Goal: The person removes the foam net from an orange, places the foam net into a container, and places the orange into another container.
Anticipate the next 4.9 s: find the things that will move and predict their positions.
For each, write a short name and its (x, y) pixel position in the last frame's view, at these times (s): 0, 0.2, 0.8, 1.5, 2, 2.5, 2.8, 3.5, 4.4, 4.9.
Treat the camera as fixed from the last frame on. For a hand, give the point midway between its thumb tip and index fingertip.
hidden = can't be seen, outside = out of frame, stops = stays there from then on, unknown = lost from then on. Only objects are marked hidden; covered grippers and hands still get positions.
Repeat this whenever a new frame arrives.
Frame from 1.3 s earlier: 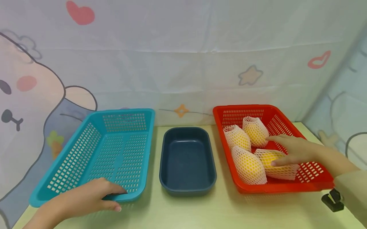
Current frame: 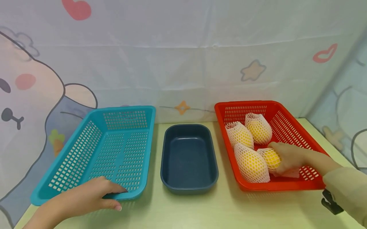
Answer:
yellow orange: (274, 160) (274, 161) (276, 160) (283, 140) (275, 132) (265, 133) (259, 132) (230, 139) (211, 143) (207, 144)
white foam net: (274, 162) (274, 162) (275, 161) (279, 140) (272, 132) (262, 133) (256, 132) (226, 139) (207, 144) (203, 145)
left hand: (129, 198) (129, 198) (130, 197) (129, 200) (124, 202) (123, 202) (124, 202) (126, 202) (130, 197) (166, 150)
right hand: (262, 160) (262, 161) (262, 160) (271, 140) (265, 133) (255, 132) (248, 131) (223, 138) (207, 141) (202, 142)

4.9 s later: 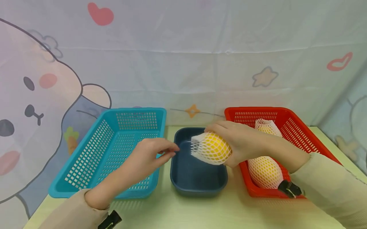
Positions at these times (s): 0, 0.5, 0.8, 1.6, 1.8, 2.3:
yellow orange: (216, 147) (215, 147) (213, 146) (209, 143) stops
left hand: (175, 151) (198, 141) (201, 141) (205, 141) (206, 140) (201, 139)

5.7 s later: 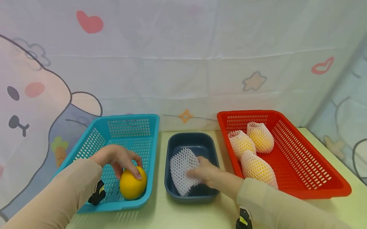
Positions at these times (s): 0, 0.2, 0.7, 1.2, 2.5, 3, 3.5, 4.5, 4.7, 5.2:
yellow orange: (133, 183) (134, 182) (134, 182) (134, 180) (126, 167) (122, 165) stops
white foam net: (185, 171) (185, 173) (189, 175) (192, 176) stops
left hand: (144, 170) (145, 170) (146, 170) (146, 168) (142, 162) (138, 177) (137, 201) stops
right hand: (188, 165) (187, 167) (194, 168) (195, 162) (212, 141) (223, 141) (231, 141) (252, 153) (252, 159) (250, 164)

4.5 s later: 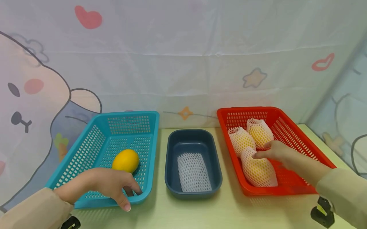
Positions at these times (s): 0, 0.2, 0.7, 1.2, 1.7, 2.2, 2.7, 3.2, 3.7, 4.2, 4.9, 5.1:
yellow orange: (259, 169) (259, 169) (258, 169) (255, 169) (255, 168) (254, 167) (256, 158) (250, 143) (238, 144) (227, 148) (212, 156) (209, 158)
white foam net: (258, 168) (258, 168) (257, 168) (255, 169) (254, 169) (253, 169) (254, 159) (247, 144) (234, 144) (222, 148) (208, 156) (206, 158)
right hand: (252, 150) (251, 156) (250, 161) (248, 166) (248, 167) (247, 166) (249, 157) (244, 143) (233, 144) (222, 147) (208, 153) (206, 154)

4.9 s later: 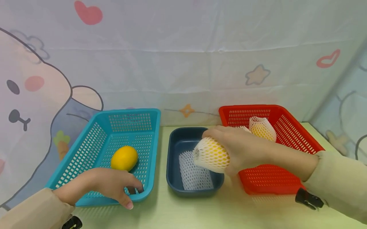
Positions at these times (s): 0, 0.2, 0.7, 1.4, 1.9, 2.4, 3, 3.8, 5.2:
yellow orange: (216, 155) (213, 156) (210, 156) (205, 157) (204, 154) (201, 152) (200, 149) (196, 147) (187, 143)
white foam net: (212, 155) (209, 156) (206, 157) (202, 157) (201, 154) (198, 154) (198, 151) (195, 149) (201, 144)
left hand: (139, 197) (142, 194) (177, 160) (190, 150) (192, 150) (198, 147) (197, 145) (194, 143) (181, 138)
right hand: (210, 152) (208, 153) (206, 154) (201, 155) (200, 153) (199, 152) (198, 150) (196, 150) (202, 140)

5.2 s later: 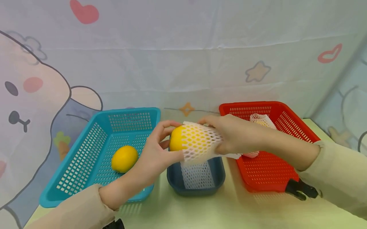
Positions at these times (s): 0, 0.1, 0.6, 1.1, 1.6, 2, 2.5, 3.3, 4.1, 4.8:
yellow orange: (188, 142) (184, 141) (157, 138) (144, 137) (133, 154) (129, 173) (134, 181) (135, 180) (137, 174) (137, 174)
white foam net: (202, 142) (203, 142) (209, 140) (208, 142) (206, 148) (195, 155) (192, 164) (197, 166) stops
left hand: (182, 137) (179, 135) (153, 130) (142, 129) (138, 144) (140, 164) (145, 173) (145, 171) (144, 162) (143, 185)
right hand: (203, 138) (202, 137) (205, 138) (204, 140) (203, 145) (194, 152) (190, 162) (201, 148) (215, 134) (227, 130)

